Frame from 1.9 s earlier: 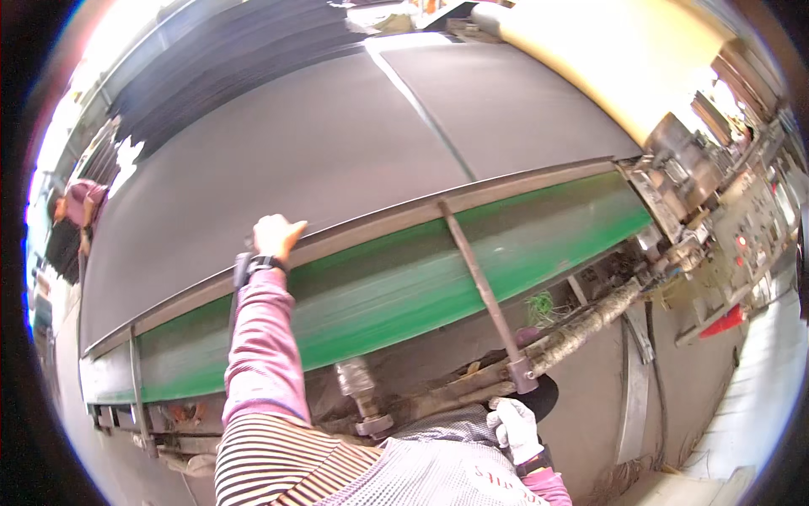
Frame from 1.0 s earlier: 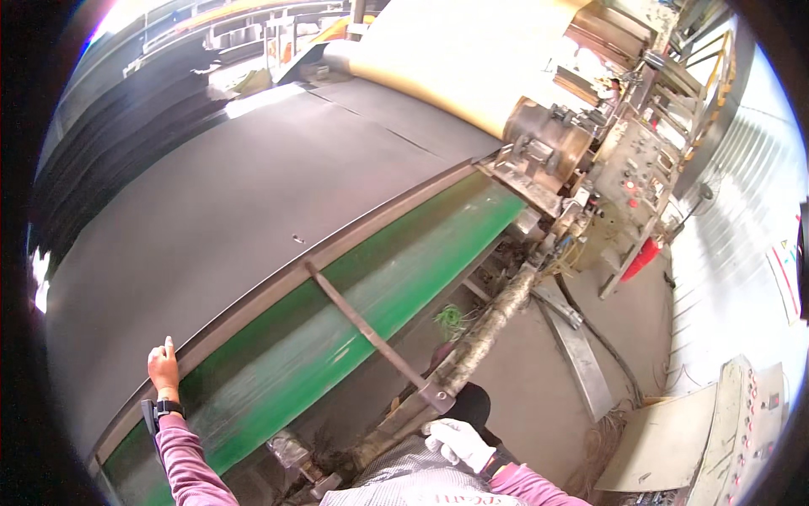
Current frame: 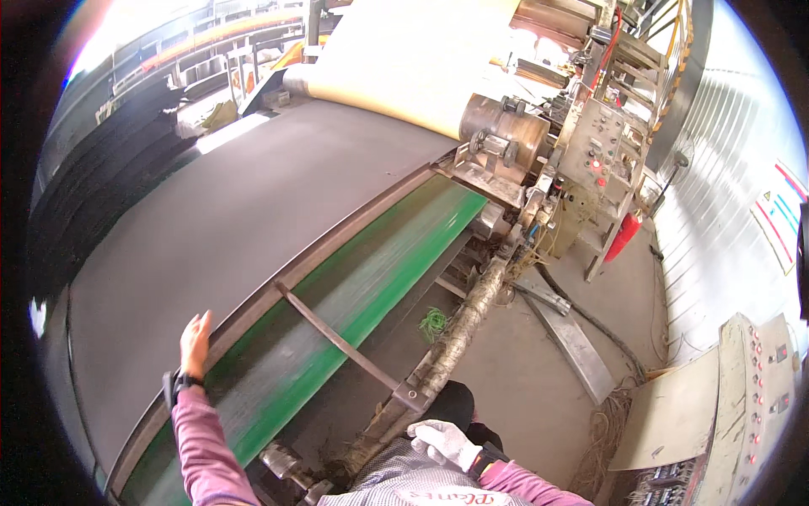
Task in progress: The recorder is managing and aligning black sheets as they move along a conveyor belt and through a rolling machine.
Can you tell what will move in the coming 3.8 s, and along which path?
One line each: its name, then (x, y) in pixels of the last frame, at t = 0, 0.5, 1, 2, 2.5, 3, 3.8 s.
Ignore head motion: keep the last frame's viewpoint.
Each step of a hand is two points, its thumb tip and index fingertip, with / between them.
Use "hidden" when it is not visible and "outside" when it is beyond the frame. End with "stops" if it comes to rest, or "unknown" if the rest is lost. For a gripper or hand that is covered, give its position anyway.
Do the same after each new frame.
black sheet: (247, 221) (250, 204) (250, 205) (292, 181) (292, 181) (292, 181) hidden
black sheet: hidden hidden hidden (118, 327) (154, 294) (191, 254) (238, 216)
left hand: (205, 321)/(207, 317) (229, 311)/(221, 323) (173, 369)/(170, 356) (222, 322)/(221, 309) (171, 362)/(169, 364) (144, 381)/(143, 375) (251, 289)/(240, 308)

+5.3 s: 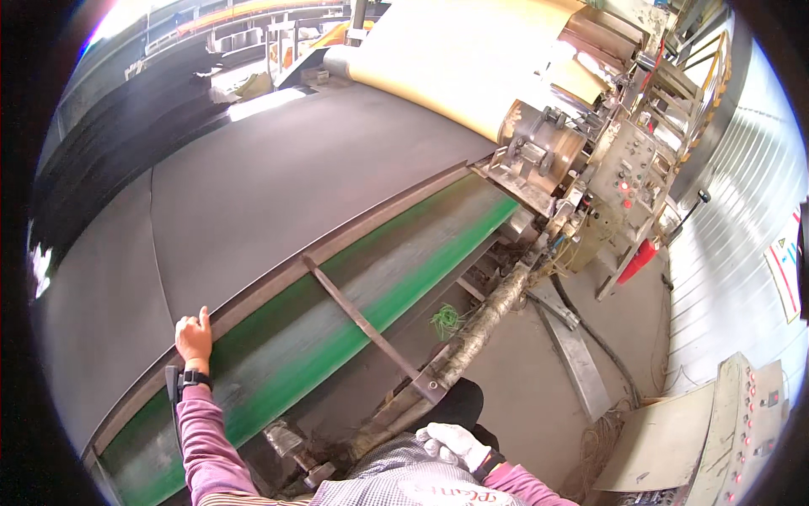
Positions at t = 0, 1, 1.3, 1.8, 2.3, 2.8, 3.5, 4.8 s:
black sheet: (101, 304) (162, 253) (180, 245) (223, 215) (281, 191) (278, 189) (269, 191) (331, 158)
black sheet: hidden hidden hidden hidden hidden (61, 332) (61, 332) (130, 289)
left hand: (203, 311)/(196, 325) (200, 306)/(188, 316) (240, 284)/(231, 298) (161, 334)/(160, 351) (250, 279)/(238, 294) (291, 245)/(283, 263) (221, 268)/(228, 283) (173, 332)/(162, 336)
right hand: (432, 427)/(422, 436) (436, 427)/(427, 437) (435, 428)/(427, 438) (432, 430)/(422, 439) (431, 432)/(420, 439) (427, 433)/(418, 435) (417, 436)/(409, 438) (431, 437)/(423, 440)

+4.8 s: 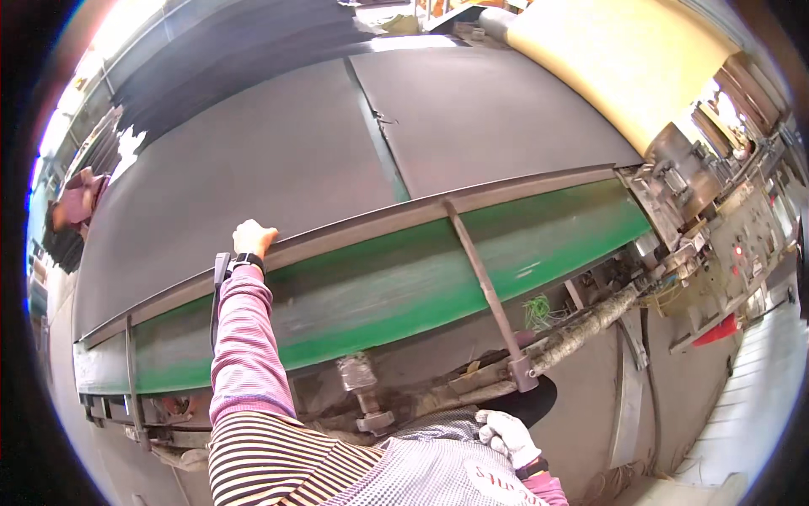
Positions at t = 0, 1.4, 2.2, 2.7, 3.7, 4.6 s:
black sheet: (240, 177) (420, 135) (415, 113) (465, 110) (580, 106) (580, 106)
black sheet: hidden hidden (107, 200) (107, 200) (179, 212) (293, 152)
left hand: (271, 231)/(257, 232) (367, 211)/(344, 220) (343, 209)/(339, 208) (358, 211)/(345, 211) (348, 212)/(328, 205) (287, 228)/(273, 223)
right hand: (493, 419)/(483, 420) (487, 417)/(474, 415) (486, 418)/(475, 413) (472, 406)/(462, 410) (492, 412)/(483, 418) (493, 411)/(486, 419)

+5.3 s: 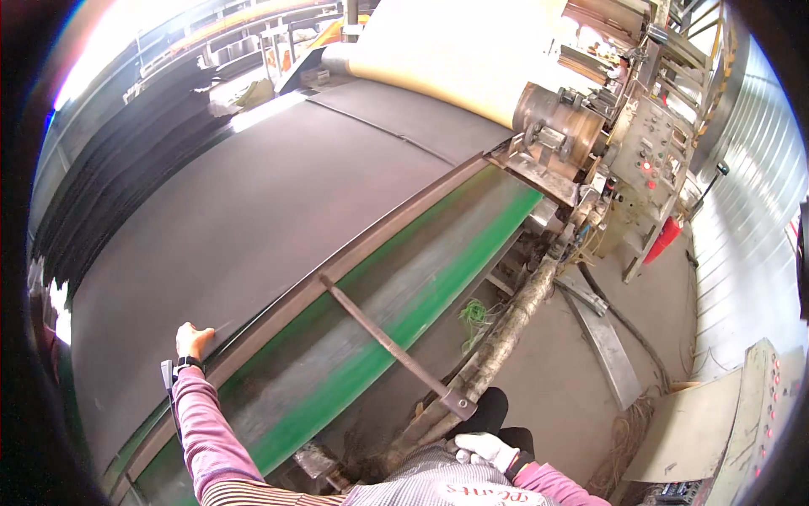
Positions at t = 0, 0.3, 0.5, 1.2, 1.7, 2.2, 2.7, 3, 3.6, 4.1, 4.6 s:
black sheet: (240, 221) (264, 211) (277, 204) (277, 190) (222, 247) (274, 220) (244, 215) stops
black sheet: hidden hidden hidden (79, 382) (79, 382) (79, 382) (132, 332) (151, 311) (180, 271) (247, 225) (280, 203)
left hand: (207, 332)/(193, 332) (224, 328)/(211, 328) (235, 320)/(221, 322) (249, 282)/(245, 273) (261, 309)/(250, 325) (210, 333)/(212, 352) (221, 328)/(205, 330) (215, 341)/(196, 347) (184, 358)/(183, 359) (214, 349)/(212, 364) (302, 278)/(286, 293)

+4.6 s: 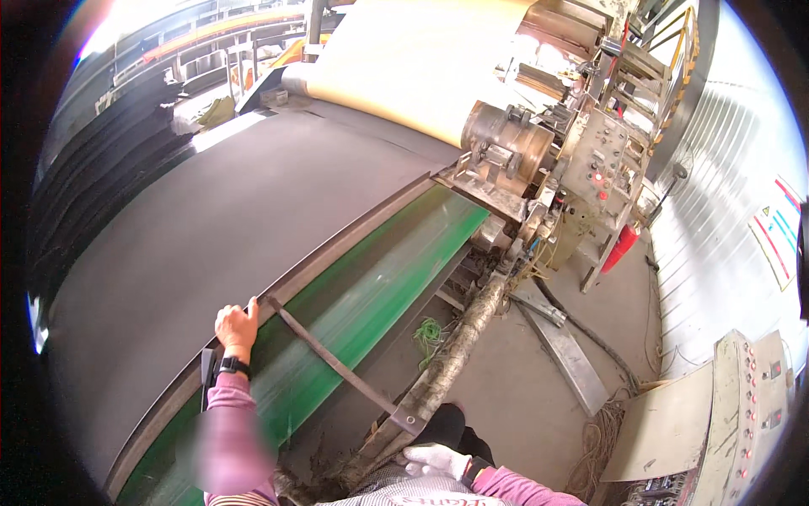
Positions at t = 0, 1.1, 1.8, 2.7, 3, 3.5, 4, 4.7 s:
black sheet: (227, 228) (227, 227) (240, 234) (262, 198) (262, 198) (262, 198) (262, 198) hidden
black sheet: hidden hidden hidden (129, 314) (144, 294) (176, 257) (219, 235) (227, 227)
left hand: (253, 300)/(239, 316) (217, 326)/(213, 322) (208, 343)/(203, 350) (165, 375)/(151, 378) (192, 345)/(181, 352) (135, 386)/(137, 395) (195, 349)/(191, 362) (209, 327)/(208, 314)
right hand: (408, 454)/(402, 458) (405, 456)/(402, 464) (416, 457)/(409, 461) (422, 456)/(418, 465) (420, 456)/(415, 464) (416, 457)/(412, 465) stops

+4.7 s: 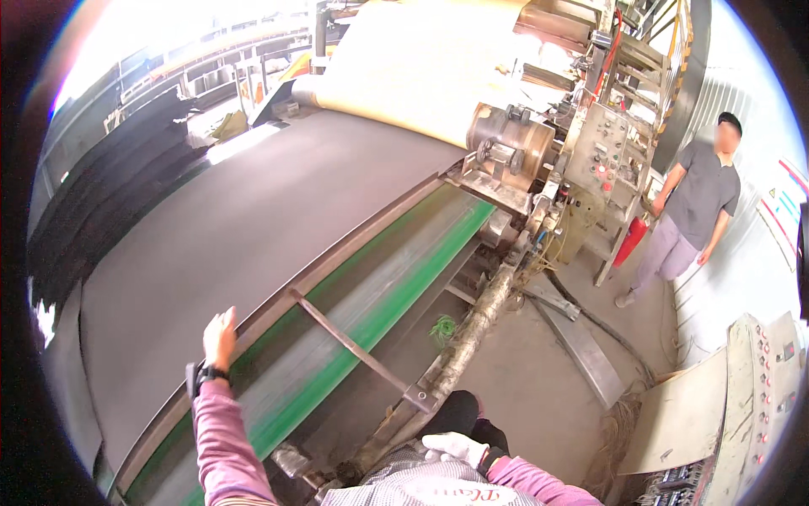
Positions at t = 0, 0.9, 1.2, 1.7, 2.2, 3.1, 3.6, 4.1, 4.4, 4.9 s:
black sheet: (253, 221) (264, 228) (273, 217) (376, 137) (376, 137) (376, 137) (376, 137) hidden hidden hidden
black sheet: (66, 379) (66, 379) (66, 379) (126, 314) (160, 298) (224, 251) (276, 196) (263, 210) (251, 225) (250, 237)
left hand: (232, 320)/(231, 308) (185, 368)/(182, 359) (235, 333)/(226, 336) (245, 302)/(232, 298) (204, 348)/(192, 353) (189, 369)/(189, 374) (279, 286)/(264, 304) (244, 313)/(243, 315) (210, 346)/(205, 358) (201, 341)/(197, 360)

